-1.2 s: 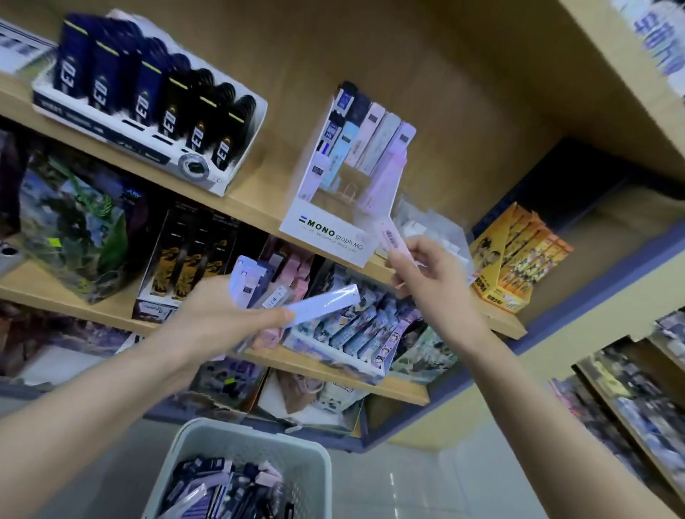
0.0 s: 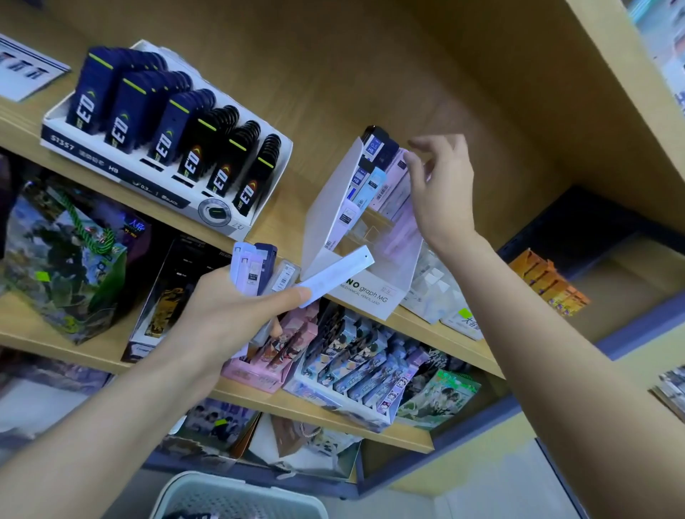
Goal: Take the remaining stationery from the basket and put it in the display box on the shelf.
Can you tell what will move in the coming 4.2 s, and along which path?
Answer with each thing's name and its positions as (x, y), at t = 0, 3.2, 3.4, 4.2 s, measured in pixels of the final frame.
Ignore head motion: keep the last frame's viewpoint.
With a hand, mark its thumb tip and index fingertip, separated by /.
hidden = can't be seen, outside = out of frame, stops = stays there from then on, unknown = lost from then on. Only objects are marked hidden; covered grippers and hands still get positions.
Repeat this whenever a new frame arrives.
light blue lead case: (335, 276) (376, 209) stops
translucent grey lead case: (280, 284) (282, 352) (290, 348) (347, 330)
navy lead case: (265, 266) hidden hidden (291, 302)
light blue lead case: (247, 272) (263, 320) (263, 315) (269, 309)
left hand: (308, 284)/(281, 294) (299, 313)/(284, 341) (306, 309)/(293, 333) (309, 303)/(307, 334)
right hand: (409, 151)/(409, 143) (383, 196)/(390, 179) (391, 191)/(402, 159) (355, 308)/(345, 300)

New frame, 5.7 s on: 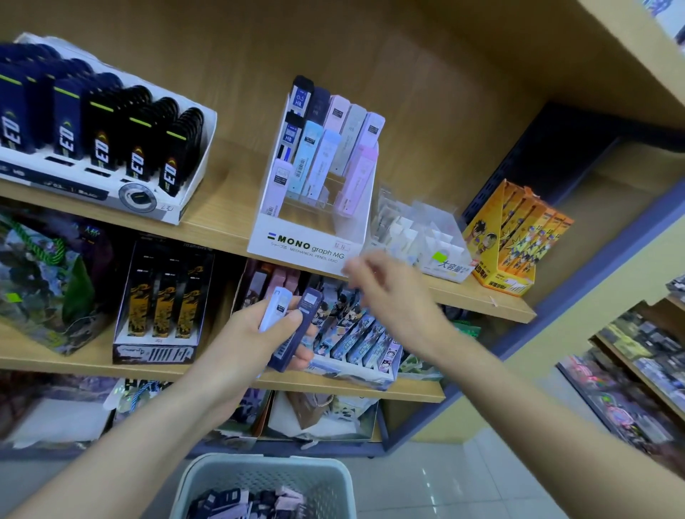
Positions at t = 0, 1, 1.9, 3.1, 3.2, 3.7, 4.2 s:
navy lead case: (295, 330) (362, 138) (328, 106) (318, 108) stops
light blue lead case: (273, 312) (237, 268) (226, 244) (382, 145) (372, 130) (329, 153) (322, 166)
left hand: (299, 307)/(311, 309) (227, 256)/(230, 278) (220, 233)/(235, 229) (308, 218)/(319, 184) (323, 217)/(330, 182) (292, 261)/(298, 237) (284, 269)/(296, 237)
right hand: (346, 259)/(343, 276) (380, 118)/(371, 115) (337, 82)/(328, 75) (411, 133)/(404, 129) (399, 119)/(390, 114) (348, 127)/(340, 125) (332, 144)/(333, 125)

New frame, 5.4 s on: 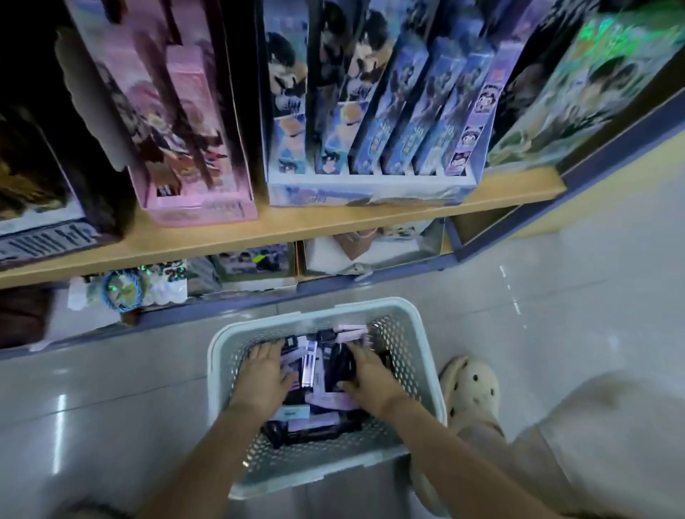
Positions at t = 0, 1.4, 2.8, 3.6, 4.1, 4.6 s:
navy lead case: hidden hidden (338, 361) (318, 392) (334, 364) (364, 350)
blue, white and black striped lead case: hidden hidden (320, 367) (293, 378) (301, 374) (291, 350)
lilac lead case: hidden (304, 401) (265, 389) (276, 389) (285, 386) (267, 371)
left hand: (295, 360)/(281, 330) (320, 355)/(328, 357) (285, 373)/(286, 385) (304, 365)/(309, 359) (313, 371)/(314, 362) (301, 355)/(308, 360)
right hand: (338, 379)/(349, 337) (321, 354)/(314, 355) (316, 369)/(329, 368) (307, 373)/(304, 366) (332, 346)/(331, 348) (361, 316)/(327, 322)

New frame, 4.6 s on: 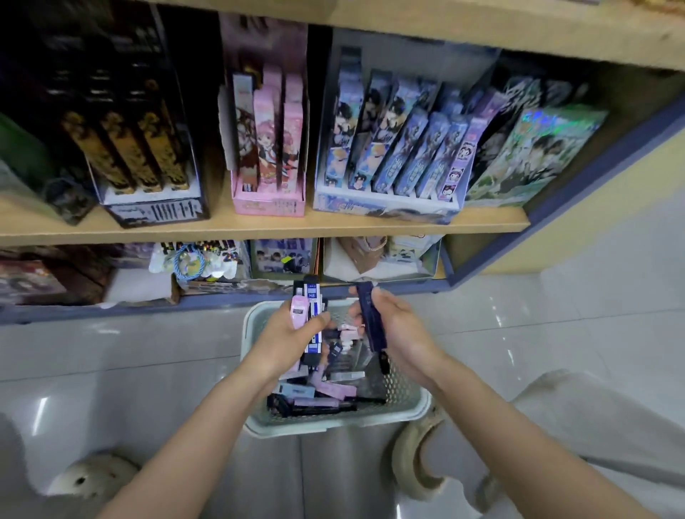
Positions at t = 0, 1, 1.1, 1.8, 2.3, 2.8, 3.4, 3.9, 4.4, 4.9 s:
navy lead case: (370, 316) hidden hidden outside outside stops
blue, white and black striped lead case: (312, 319) (173, 121) (166, 107) (60, 50) (78, 58) (258, 221) (317, 149) hidden outside hidden
blue, white and black striped lead case: hidden (153, 221) (146, 210) (43, 175) (64, 175) (212, 286) (216, 223) (169, 181) (126, 170) (124, 176)
lilac lead case: (299, 321) (115, 151) (109, 139) outside (17, 94) (197, 229) (178, 227) (114, 200) (72, 191) (61, 196)
left hand: (325, 311)/(329, 319) (192, 122)/(212, 171) (183, 109)/(198, 152) outside/(126, 91) outside/(170, 109) (287, 238)/(269, 257) (232, 181)/(257, 212) (172, 133)/(194, 168) (118, 113)/(154, 160) (126, 117)/(159, 168)

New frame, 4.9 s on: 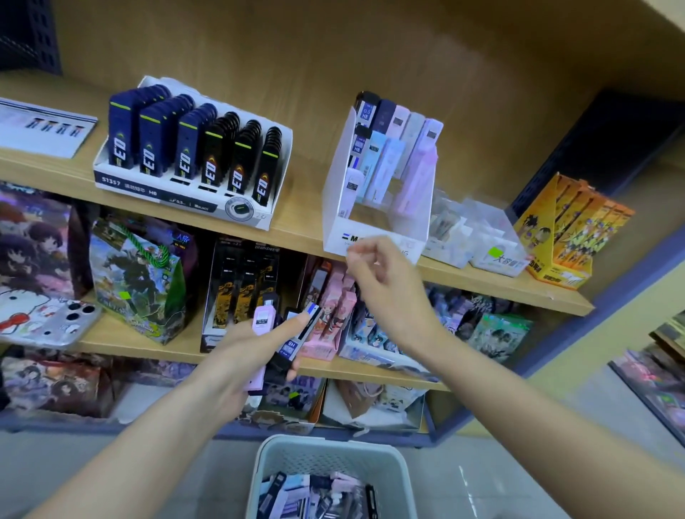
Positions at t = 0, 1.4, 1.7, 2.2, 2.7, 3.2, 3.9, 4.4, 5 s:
blue, white and black striped lead case: (296, 337) (390, 136) (366, 146) (359, 148) stops
blue, white and black striped lead case: hidden (286, 348) (283, 336) (279, 340) (310, 345) (332, 317) (389, 186) (364, 198) (364, 198)
navy lead case: hidden hidden hidden (255, 380) (277, 387) (279, 372) (282, 352) (279, 339) (291, 341)
black ED lead case: hidden hidden hidden hidden hidden (287, 303) (295, 316) (276, 310) (282, 314)
lilac lead case: (260, 342) (263, 343) (257, 338) (253, 341) (273, 348) (270, 330) (270, 343) (257, 337) (261, 342)
left hand: (313, 312)/(308, 333) (299, 328)/(306, 344) (296, 315)/(301, 333) (283, 317)/(294, 336) (320, 317)/(328, 336) (311, 321)/(311, 319) (296, 322)/(300, 345) (284, 306)/(303, 324) (305, 323)/(311, 322)
right hand: (349, 251)/(346, 251) (411, 120)/(402, 123) (370, 142)/(373, 128) (382, 139)/(385, 123) (320, 315)/(318, 311) (355, 316)/(354, 297) (403, 176)/(409, 168) (365, 187)/(361, 168) (336, 280)/(334, 279)

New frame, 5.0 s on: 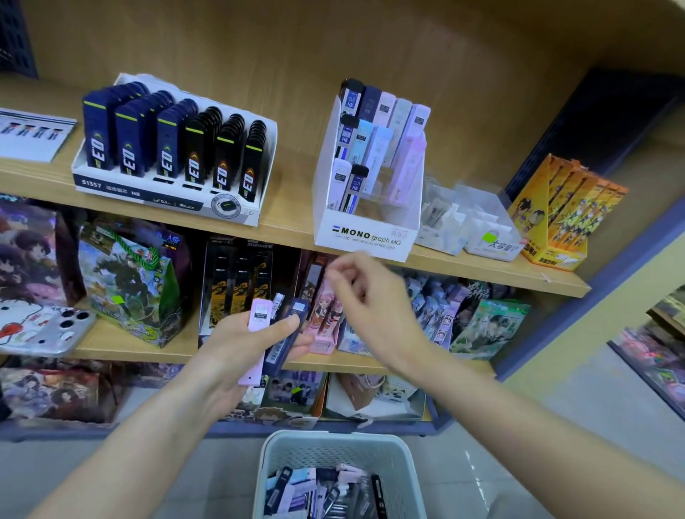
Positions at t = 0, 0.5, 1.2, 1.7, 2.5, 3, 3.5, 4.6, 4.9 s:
navy lead case: (286, 337) (315, 311) (420, 173) (394, 193) (385, 191) stops
black ED lead case: (275, 310) (298, 305) (290, 293) (299, 288) (320, 304) (326, 309) (347, 304) (219, 161) (224, 164)
lilac lead case: (256, 339) (268, 341) (266, 307) (265, 304) (285, 309) (264, 300) (281, 296) (169, 256) (172, 257)
left hand: (299, 318)/(305, 317) (309, 313)/(317, 328) (289, 293)/(294, 304) (290, 288)/(296, 294) (308, 294)/(323, 292) (295, 296)/(301, 298) (301, 284)/(298, 296) (170, 250)/(179, 267) (175, 252)/(182, 267)
right hand: (328, 273)/(326, 273) (330, 290)/(321, 282) (438, 162)/(433, 146) (407, 175)/(395, 165) (326, 277)/(328, 300) (335, 321)/(323, 298) (331, 299)/(340, 290) (226, 139)/(224, 122) (223, 149)/(224, 135)

